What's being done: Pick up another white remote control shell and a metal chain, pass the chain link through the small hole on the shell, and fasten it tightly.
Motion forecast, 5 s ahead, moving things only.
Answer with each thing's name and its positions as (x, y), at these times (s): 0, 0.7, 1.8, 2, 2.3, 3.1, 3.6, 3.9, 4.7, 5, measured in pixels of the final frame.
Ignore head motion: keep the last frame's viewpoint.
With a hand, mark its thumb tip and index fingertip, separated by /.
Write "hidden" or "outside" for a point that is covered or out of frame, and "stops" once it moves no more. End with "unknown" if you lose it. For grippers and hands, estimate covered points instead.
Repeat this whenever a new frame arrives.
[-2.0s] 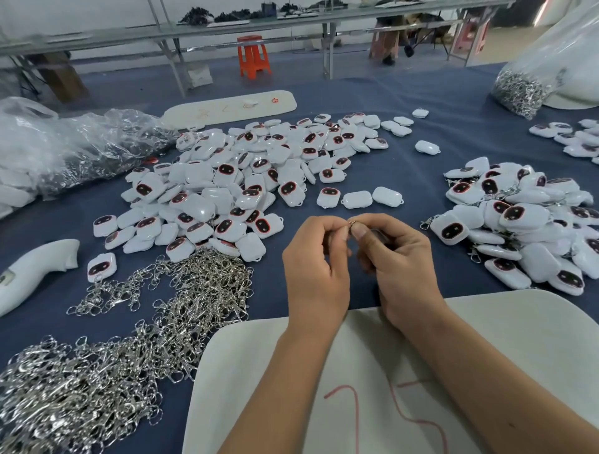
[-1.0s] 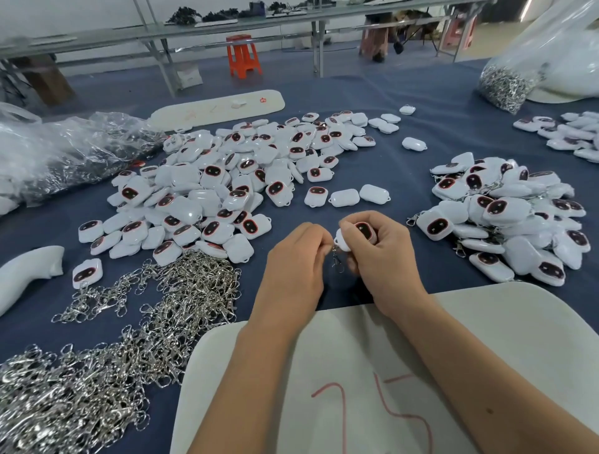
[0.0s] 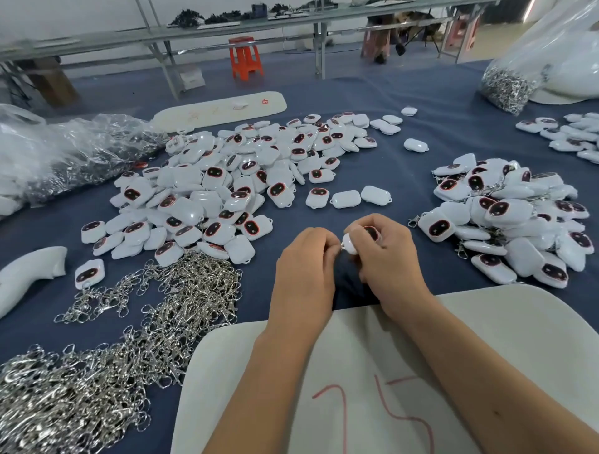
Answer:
white remote control shell: (360, 240) (358, 238) (347, 234) (349, 230) (350, 226) (344, 229) (346, 226) (340, 233) stops
metal chain with clasp: (340, 249) (342, 254) (327, 243) (334, 247) (333, 245) (329, 241) (326, 239) (321, 238) (308, 235) (317, 240)
left hand: (328, 247)/(335, 254) (334, 245)/(340, 246) (314, 244)/(319, 234) (320, 242)/(317, 237) (327, 237)/(333, 235) (311, 239)/(318, 237) (317, 235)/(327, 241) (308, 242)/(312, 243) (315, 237)/(313, 233) (315, 241)/(323, 239)
right hand: (355, 233)/(347, 240) (353, 226)/(351, 236) (341, 219)/(342, 233) (349, 213)/(341, 226) (353, 210)/(340, 220) (342, 223)/(337, 224) (349, 218)/(338, 219) (337, 226)/(333, 229) (345, 220)/(341, 223) (347, 218)/(343, 227)

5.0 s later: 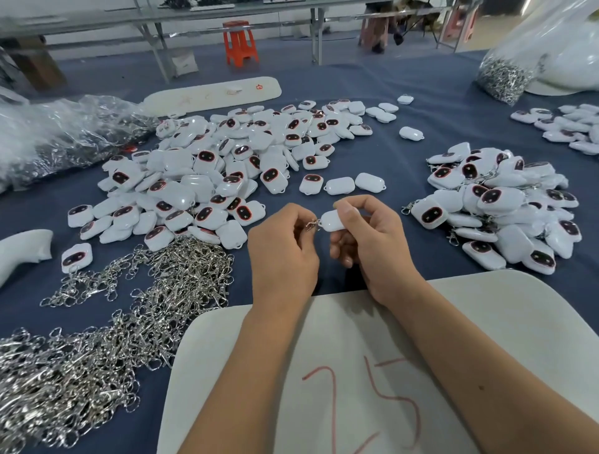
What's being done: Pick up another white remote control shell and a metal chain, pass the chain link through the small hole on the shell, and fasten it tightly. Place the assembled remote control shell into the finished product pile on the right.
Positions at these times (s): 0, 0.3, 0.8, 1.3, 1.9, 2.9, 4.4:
white remote control shell: (337, 220) (351, 212) (467, 219) stops
white remote control shell: (370, 183) (370, 183) (370, 183) (373, 195) (299, 231) (326, 235) (361, 232)
metal chain with clasp: hidden hidden hidden hidden hidden (301, 224) (317, 225)
left hand: (308, 226)/(316, 223) (325, 223)/(330, 207) (368, 195)/(392, 172) (371, 192)/(370, 186) (254, 231)/(252, 242) (290, 194)/(307, 221) (310, 223)/(313, 225)
right hand: (341, 202)/(337, 212) (359, 194)/(351, 204) (429, 198)/(499, 146) (410, 208)/(413, 176) (301, 243)/(284, 226) (304, 207)/(300, 215) (323, 223)/(319, 225)

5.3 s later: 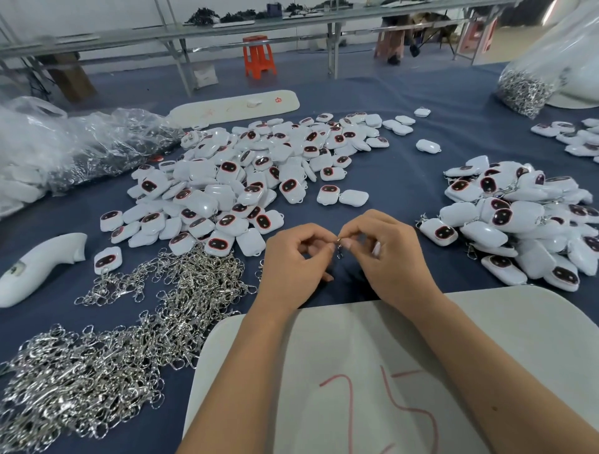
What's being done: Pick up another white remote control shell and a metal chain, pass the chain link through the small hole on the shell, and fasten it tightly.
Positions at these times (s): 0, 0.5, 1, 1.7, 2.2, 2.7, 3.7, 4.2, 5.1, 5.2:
white remote control shell: (376, 248) (383, 242) (386, 242) (380, 244) (379, 245) (379, 244) (374, 260) (367, 229) (366, 239) (366, 240)
right hand: (347, 243)/(342, 243) (348, 238)/(344, 239) (350, 236)/(346, 240) (349, 240)/(347, 243) (352, 238)/(348, 242) (348, 234)/(344, 240) (367, 212)/(364, 238) (365, 224)/(363, 216) (362, 234)/(354, 240) (362, 235)/(355, 242)

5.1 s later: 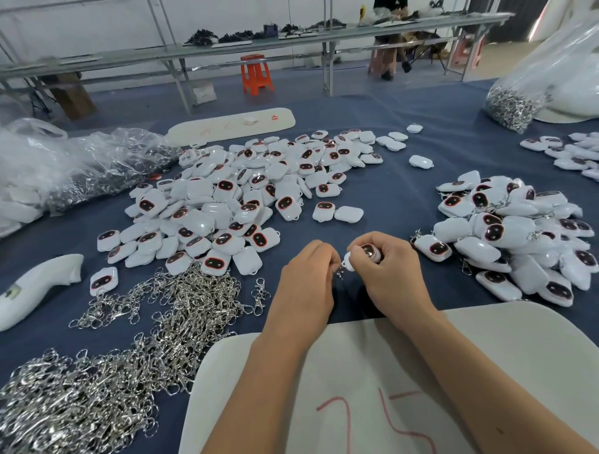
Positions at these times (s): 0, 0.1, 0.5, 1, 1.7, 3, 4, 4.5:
white remote control shell: (361, 256) (361, 257) (359, 257) (366, 247) (361, 250) (349, 250) (354, 238) (355, 244)
metal chain with clasp: (340, 271) (340, 272) (341, 271) (345, 253) (341, 269) (324, 259) (334, 257) (332, 253)
left hand: (326, 262)/(335, 270) (324, 267)/(334, 272) (319, 270)/(333, 276) (339, 255)/(342, 259) (327, 255)/(335, 258) (316, 246)/(324, 248) (329, 245)/(335, 244) (322, 255)/(329, 259)
right hand: (357, 251)/(350, 257) (358, 252)/(350, 260) (352, 251)/(350, 255) (362, 238)/(356, 244) (352, 240)/(351, 247) (335, 263)/(345, 242) (344, 252)/(345, 227) (342, 255)/(345, 237)

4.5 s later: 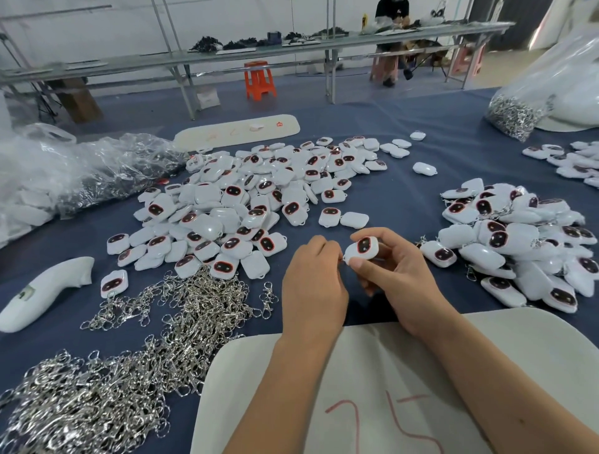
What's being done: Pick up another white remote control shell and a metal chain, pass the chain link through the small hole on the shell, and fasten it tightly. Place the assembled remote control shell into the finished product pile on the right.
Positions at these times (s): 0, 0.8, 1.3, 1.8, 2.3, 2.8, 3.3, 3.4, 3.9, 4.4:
white remote control shell: (361, 250) (357, 252) (368, 243) (425, 218) (524, 221) stops
metal chain with clasp: (339, 258) (335, 252) (346, 252) (402, 220) hidden hidden hidden hidden hidden hidden
white remote control shell: (354, 220) (354, 220) (354, 220) (354, 220) (370, 232) (356, 260) (331, 289) (334, 292) (346, 284) (334, 294)
metal chain with clasp: hidden hidden hidden hidden hidden hidden hidden hidden (293, 283) (305, 290)
left hand: (329, 260)/(336, 264) (327, 252)/(333, 247) (338, 257)/(343, 254) (387, 237)/(395, 217) (365, 243)/(368, 239) (320, 248)/(321, 256) (283, 274)/(263, 283) (279, 279)/(269, 282) (285, 264)/(284, 268) (302, 293)/(300, 289)
right hand: (350, 261)/(353, 243) (353, 257)/(349, 245) (366, 243)/(360, 232) (421, 223)/(449, 201) (396, 244)/(406, 208) (339, 264)/(353, 257) (308, 301)/(319, 291) (309, 299)/(329, 295) (329, 277)/(321, 277) (308, 294)/(307, 288)

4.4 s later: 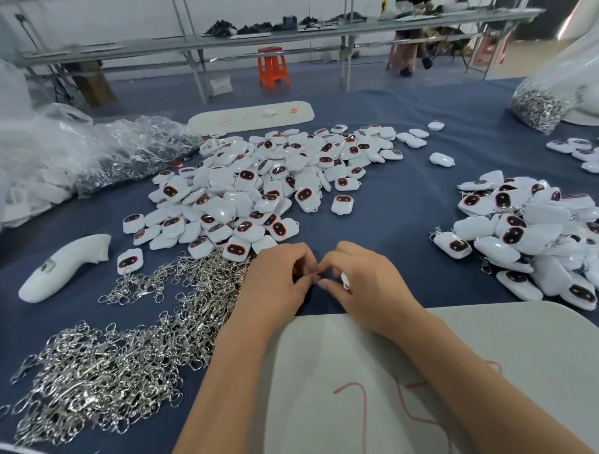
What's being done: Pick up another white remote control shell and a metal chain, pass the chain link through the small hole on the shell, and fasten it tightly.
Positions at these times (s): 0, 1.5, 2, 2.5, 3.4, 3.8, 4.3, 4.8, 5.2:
white remote control shell: (345, 280) (377, 259) (376, 258) (377, 259) (376, 260) (386, 254) (384, 261) (374, 250) (377, 250)
metal chain with clasp: (316, 274) (345, 257) (344, 247) (345, 251) (343, 256) (351, 252) (350, 252) (353, 261) (356, 264)
left hand: (313, 278)/(312, 274) (341, 252)/(343, 253) (334, 248)/(342, 254) (334, 247)/(346, 257) (330, 252)/(340, 264) (339, 245)/(349, 249) (338, 246)/(346, 252) (341, 253)/(348, 259) (344, 255)/(351, 262)
right hand: (319, 279)/(319, 273) (351, 250)/(348, 255) (349, 251)/(346, 256) (350, 251)/(346, 256) (350, 257)/(344, 263) (358, 246)/(354, 253) (377, 226)/(377, 236) (368, 236)/(361, 237) (368, 232)/(362, 245)

